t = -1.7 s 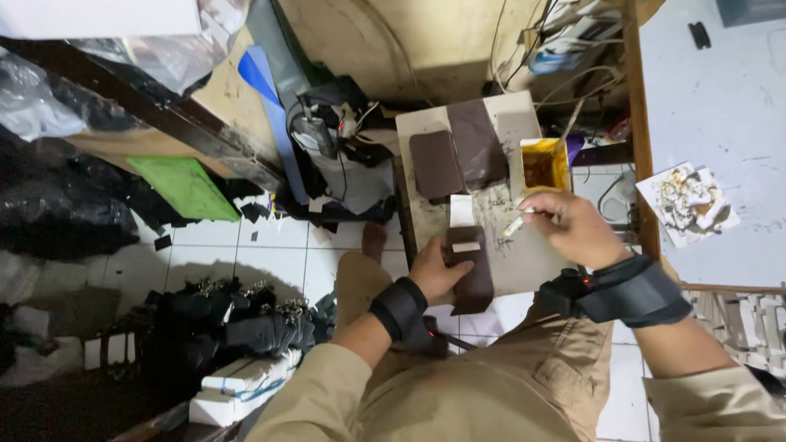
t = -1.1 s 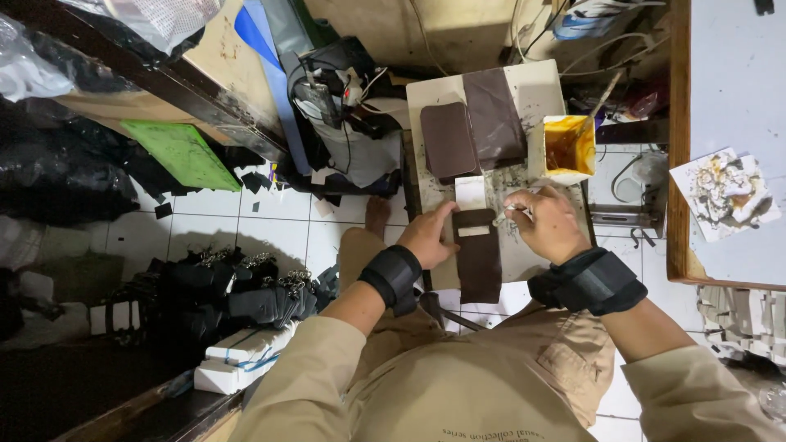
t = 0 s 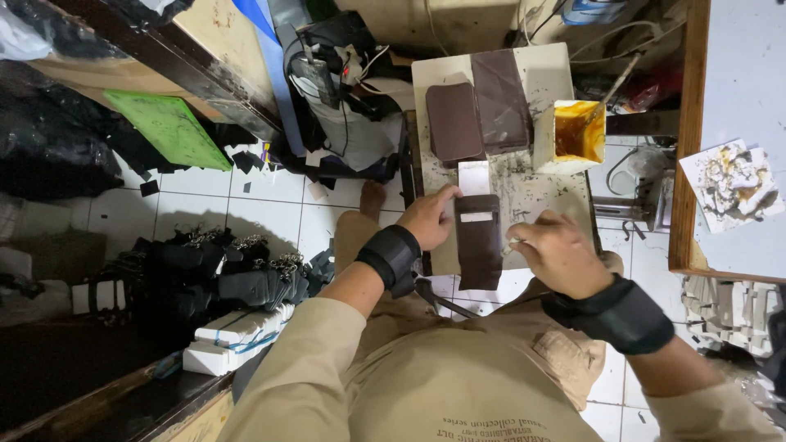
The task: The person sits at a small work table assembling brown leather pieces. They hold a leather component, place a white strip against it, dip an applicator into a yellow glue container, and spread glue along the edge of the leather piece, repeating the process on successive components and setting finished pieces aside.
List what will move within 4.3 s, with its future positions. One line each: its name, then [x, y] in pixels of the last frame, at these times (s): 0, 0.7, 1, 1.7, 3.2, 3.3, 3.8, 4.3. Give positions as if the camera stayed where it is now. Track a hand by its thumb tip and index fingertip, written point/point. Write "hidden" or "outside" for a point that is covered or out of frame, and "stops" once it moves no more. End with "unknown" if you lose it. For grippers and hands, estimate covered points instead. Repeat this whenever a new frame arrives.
small white glue applicator: [510, 247] [476, 210] [475, 207] [474, 235] [542, 178] stops
left hand: [449, 221]/[459, 196] [451, 201]/[466, 191] [452, 201]/[466, 187] [449, 200]/[467, 189] [476, 242]/[474, 245] [473, 239]/[471, 243] [472, 227]/[465, 229] [472, 221]/[461, 225]
right hand: [517, 247]/[513, 238] [482, 217]/[476, 202] [483, 214]/[477, 202] [484, 240]/[474, 230] [526, 225]/[524, 202] [507, 236]/[512, 204] [494, 222]/[504, 211] [498, 222]/[515, 207]

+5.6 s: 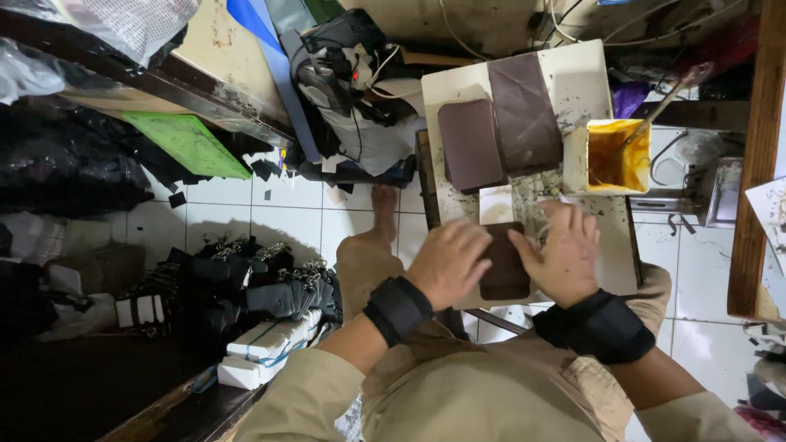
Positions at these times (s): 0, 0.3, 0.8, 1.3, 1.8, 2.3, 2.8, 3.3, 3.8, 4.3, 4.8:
folded brown leather piece: [504, 263] [500, 263] [504, 266] [504, 265] [503, 261] [502, 249] [512, 266] [517, 275] [483, 244] [466, 249] [466, 249]
white card strip: [496, 205] [496, 205] [496, 205] [496, 205] [496, 205] [496, 205] [543, 219] [581, 241] [553, 228] [553, 234] [525, 227]
left hand: [486, 262]/[485, 241] [481, 288]/[479, 254] [520, 324]/[533, 262] [511, 344]/[545, 292] [507, 335]/[542, 274] [487, 235]/[472, 213] [511, 263]/[502, 232] [517, 291]/[510, 273] [468, 279]/[487, 246] [479, 323]/[463, 291] [475, 320]/[471, 276]
right hand: [511, 236]/[544, 209] [510, 238]/[544, 214] [532, 241]/[524, 206] [534, 246]/[522, 211] [545, 255]/[539, 224] [540, 272]/[529, 245] [549, 245]/[577, 204] [584, 233]/[590, 244] [559, 245]/[590, 211] [480, 270]/[512, 213] [494, 244]/[529, 191]

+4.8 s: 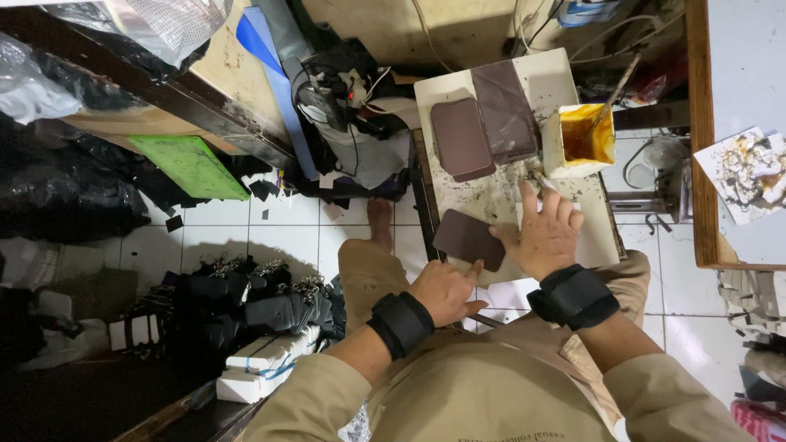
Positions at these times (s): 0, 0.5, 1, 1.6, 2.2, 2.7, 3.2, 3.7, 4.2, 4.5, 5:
folded brown leather piece: [469, 239] [474, 225] [552, 223] [717, 207] outside hidden hidden hidden hidden hidden hidden
slotted brown leather piece: [461, 136] [461, 136] [461, 136] [461, 136] [461, 136] [461, 136] [454, 128] [498, 230] [518, 231] [513, 230] [506, 237]
white card strip: [523, 219] [533, 213] [533, 210] [534, 206] [534, 206] [534, 206] [534, 206] hidden hidden hidden hidden
left hand: [483, 305]/[476, 265] [482, 240]/[479, 234] [543, 213]/[529, 183] [556, 244]/[559, 209] [525, 230]/[529, 210] [447, 167]/[441, 141] [452, 167]/[449, 146] [503, 210]/[498, 185] [522, 234]/[519, 228] [510, 232]/[512, 220] [506, 237]/[505, 217]
right hand: [495, 233]/[525, 181] [529, 218]/[538, 191] [559, 233]/[579, 182] [748, 220]/[770, 183] outside [659, 221]/[656, 194] [543, 216]/[543, 196] [526, 201]/[521, 177] [552, 214]/[553, 193] [542, 226]/[547, 192] [520, 241]/[521, 199]

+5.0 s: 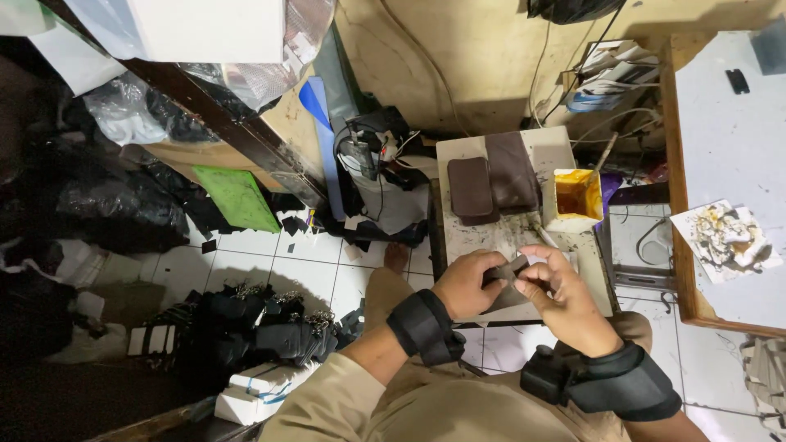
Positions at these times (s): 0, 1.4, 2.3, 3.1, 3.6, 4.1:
slotted brown leather piece: [505, 282] [493, 287] [497, 282] [492, 285] [473, 282] [477, 281]
white card strip: hidden [528, 264] [534, 283] [533, 278] [514, 283] [514, 283]
small white glue applicator: [547, 238] [547, 238] [547, 238] [547, 238] [547, 238] [600, 205]
left hand: [506, 284]/[507, 267] [498, 283]/[498, 269] [503, 280]/[510, 254] [490, 284]/[508, 254] [471, 278]/[473, 258] [476, 278]/[473, 257]
right hand: [518, 288]/[521, 250] [528, 269]/[531, 259] [541, 284]/[530, 273] [540, 269]/[537, 265] [554, 269]/[542, 253] [588, 208]/[594, 198]

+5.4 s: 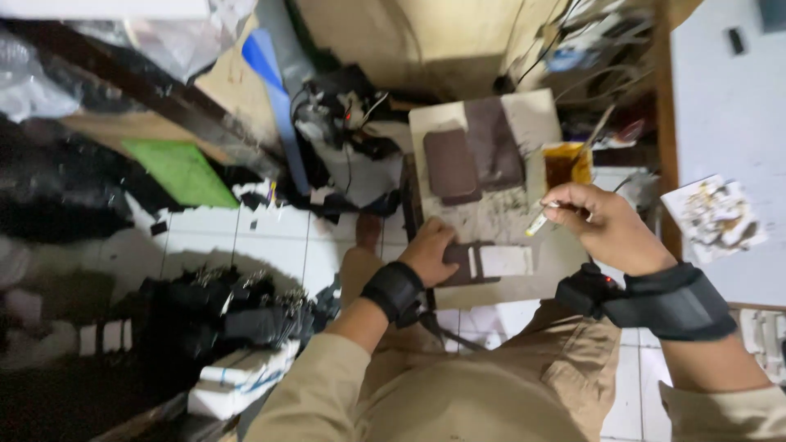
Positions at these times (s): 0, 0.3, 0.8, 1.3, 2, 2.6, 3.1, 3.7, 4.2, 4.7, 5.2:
small white glue applicator: [540, 221] [492, 242] [484, 236] [483, 245] [484, 263] [482, 262] [482, 254] [484, 260] [484, 264] [487, 277] [487, 276]
right hand: [551, 220]/[544, 209] [496, 242]/[493, 231] [492, 238]/[487, 229] [488, 248]/[484, 239] [491, 266]/[482, 257] [491, 267]/[484, 258] [488, 260]/[482, 256] [490, 262]/[482, 253] [492, 269]/[484, 261] [490, 279]/[485, 274] [493, 278]/[486, 270]

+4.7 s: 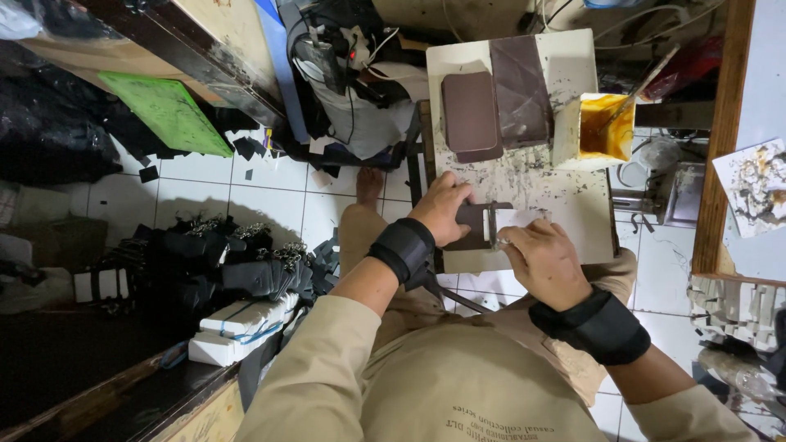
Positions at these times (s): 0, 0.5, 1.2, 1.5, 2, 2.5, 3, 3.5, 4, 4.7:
slotted brown leather piece: [475, 227] [475, 226] [470, 237] [484, 229] [493, 231] [493, 234] [496, 230] [503, 229] [499, 230] [496, 231]
white card strip: [511, 221] [511, 221] [519, 208] [501, 183] stops
small white glue applicator: [504, 242] [503, 240] [547, 217] [550, 205] [524, 213] [521, 229] [574, 199] [589, 126] [594, 130] [492, 213]
left hand: [470, 228]/[470, 202] [470, 227]/[470, 202] [467, 214]/[466, 207] [465, 227]/[458, 220] [466, 236]/[469, 195] [466, 233]/[472, 193] [469, 234]/[474, 193] [474, 229]/[474, 193] [469, 224]/[473, 193] [465, 220]/[473, 187]
right hand: [506, 243]/[501, 238] [508, 243]/[502, 235] [554, 219]/[558, 209] [541, 209]/[546, 200] [528, 214]/[531, 204] [524, 228]/[521, 220] [584, 205]/[583, 193] [592, 132]/[593, 117] [599, 129]/[602, 117] [498, 215]/[493, 205]

